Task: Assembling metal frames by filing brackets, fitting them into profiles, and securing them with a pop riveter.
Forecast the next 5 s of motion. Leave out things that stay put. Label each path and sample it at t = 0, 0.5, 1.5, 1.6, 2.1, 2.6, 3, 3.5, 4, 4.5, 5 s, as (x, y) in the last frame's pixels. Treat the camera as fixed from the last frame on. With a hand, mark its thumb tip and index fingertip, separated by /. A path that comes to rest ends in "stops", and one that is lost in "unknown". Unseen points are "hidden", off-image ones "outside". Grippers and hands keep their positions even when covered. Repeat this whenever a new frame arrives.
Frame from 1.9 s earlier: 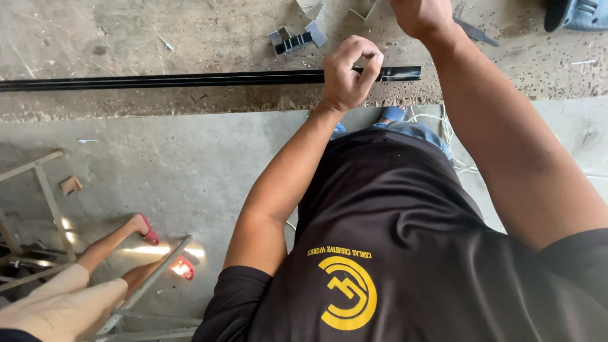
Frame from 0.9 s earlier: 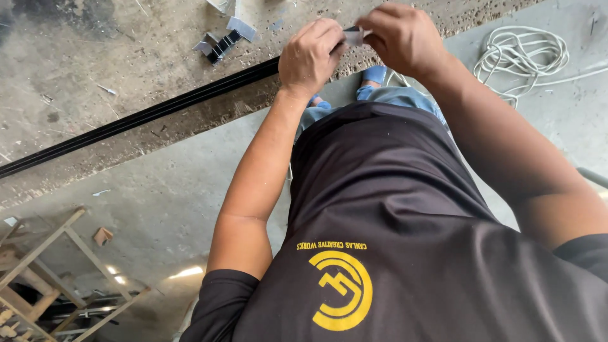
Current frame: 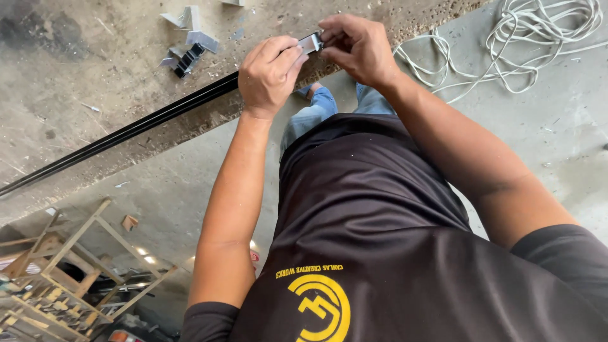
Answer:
right hand: (321, 53)/(319, 27) (319, 50)/(315, 32) stops

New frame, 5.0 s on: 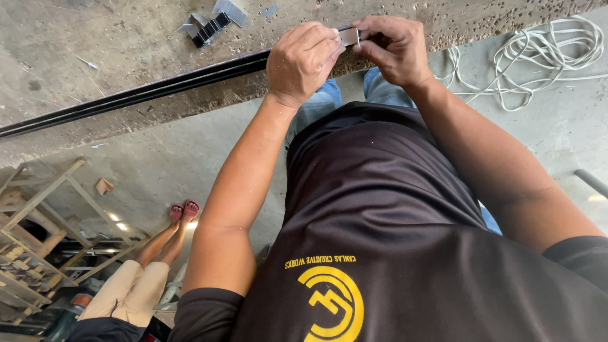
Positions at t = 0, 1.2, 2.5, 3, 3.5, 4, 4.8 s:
silver angle bracket: (350, 37) (348, 37) (353, 34) (348, 35) (357, 25) stops
long black metal profile: (181, 83) (172, 82) (169, 87) (178, 83) (311, 42) stops
left hand: (339, 41)/(337, 44) (337, 39)/(334, 39) (329, 36)/(327, 42) (322, 34)/(322, 36) (352, 38)/(350, 39) (355, 29)/(353, 35) (351, 33)/(304, 62)
right hand: (351, 44)/(355, 27) (352, 48)/(357, 32) (353, 30)/(352, 25) (343, 26)/(344, 23) (354, 22)/(356, 14) (353, 18)/(357, 9) outside

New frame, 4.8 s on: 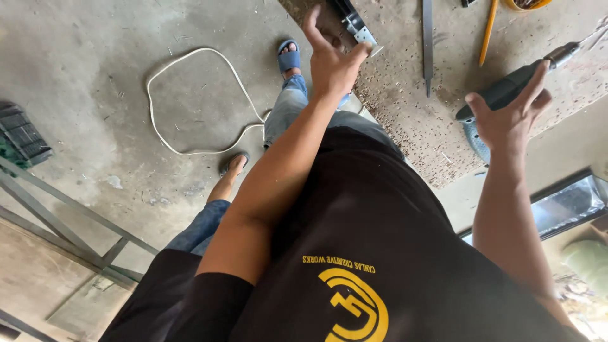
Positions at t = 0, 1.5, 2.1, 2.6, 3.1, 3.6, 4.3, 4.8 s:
silver angle bracket: (370, 42) (380, 28) stops
teal corded electric drill: (503, 95) (451, 31) (438, 22) (440, 26) (450, 39) (444, 65) (434, 22) (433, 28)
long black metal profile: (344, 11) outside outside outside outside stops
left hand: (367, 43)/(319, 10) (375, 37)/outside stops
right hand: (464, 92)/(546, 61) (426, 73)/(469, 17) (431, 56)/(451, 2) (432, 63)/(454, 4) (449, 72)/(457, 11) (455, 85)/(440, 41) (432, 44)/(442, 2) (435, 46)/(444, 9)

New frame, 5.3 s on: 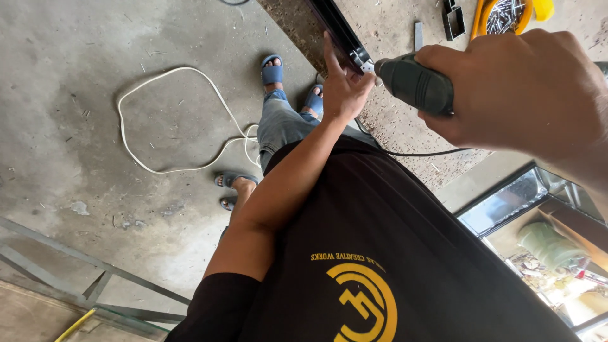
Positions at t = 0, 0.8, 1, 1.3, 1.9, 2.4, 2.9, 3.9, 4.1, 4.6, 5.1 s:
silver angle bracket: (368, 67) (367, 68) (367, 67) (366, 70) (366, 66) (370, 75) (380, 69) (380, 79) (385, 64) stops
teal corded electric drill: (418, 85) (413, 77) (413, 77) (410, 82) (411, 73) (416, 82) (557, 111) (490, 119) stops
long black metal profile: (333, 23) (328, 13) (327, 11) (325, 11) (325, 9) (335, 19) outside outside outside stops
left hand: (369, 72)/(325, 34) (366, 72)/(323, 35) (366, 73)/(324, 35) (366, 73)/(323, 35) (367, 72)/(323, 35) (372, 74)/(326, 36) (371, 73)/(325, 30) (361, 75)/(321, 33) (331, 79)/(299, 43) outside outside
right hand: (435, 105)/(435, 81) (426, 94)/(433, 76) (424, 98)/(434, 72) (425, 99)/(431, 75) (427, 98)/(435, 69) (425, 104)/(426, 61) (521, 133)/(557, 127) (443, 128)/(498, 108) (484, 111)/(519, 99) unknown

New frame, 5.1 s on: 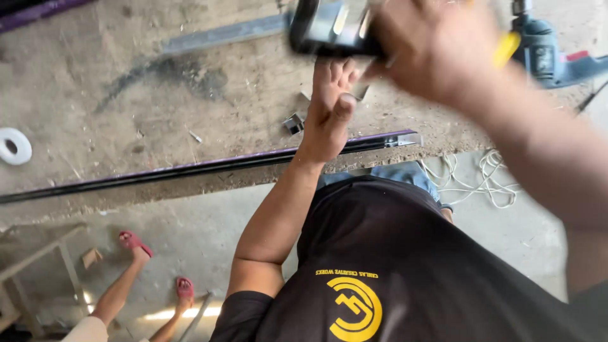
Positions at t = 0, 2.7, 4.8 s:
yellow-handled pop riveter: (347, 28) (313, 206) (480, 141)
left hand: (347, 99)/(348, 71) (296, 218)/(300, 206) (472, 182)/(468, 111)

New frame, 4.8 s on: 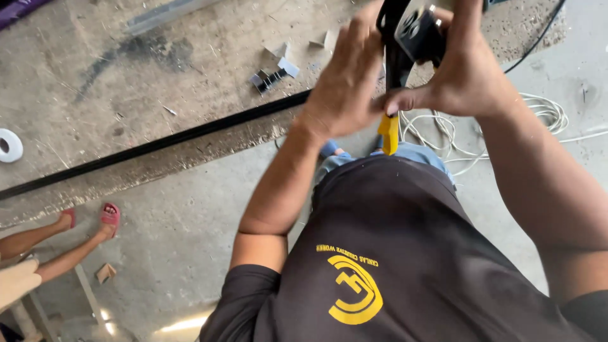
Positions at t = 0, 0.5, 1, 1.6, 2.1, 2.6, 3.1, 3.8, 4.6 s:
yellow-handled pop riveter: (404, 48) (496, 71) (410, 76) (452, 118) (409, 109) (399, 105) (399, 109) stops
long black metal profile: (190, 134) (190, 134) (190, 134) (221, 132) (237, 134) (244, 133) (236, 136) (226, 137) (213, 136)
left hand: (413, 99)/(391, 23) (500, 54)/(506, 30) (380, 36)/(371, 35) (352, 82)/(370, 74) (352, 80)/(368, 73) (360, 82)/(365, 73) (358, 85)/(363, 74) (352, 80)/(358, 70) (361, 74)/(364, 70)
right hand: (389, 112)/outside (459, 110)/(489, 23) (418, 112)/(413, 44) (446, 144)/(440, 125) (400, 128)/(399, 124) (388, 120)/(396, 121) (383, 123)/(401, 131) (376, 118)/(402, 121) (376, 114)/(401, 119)

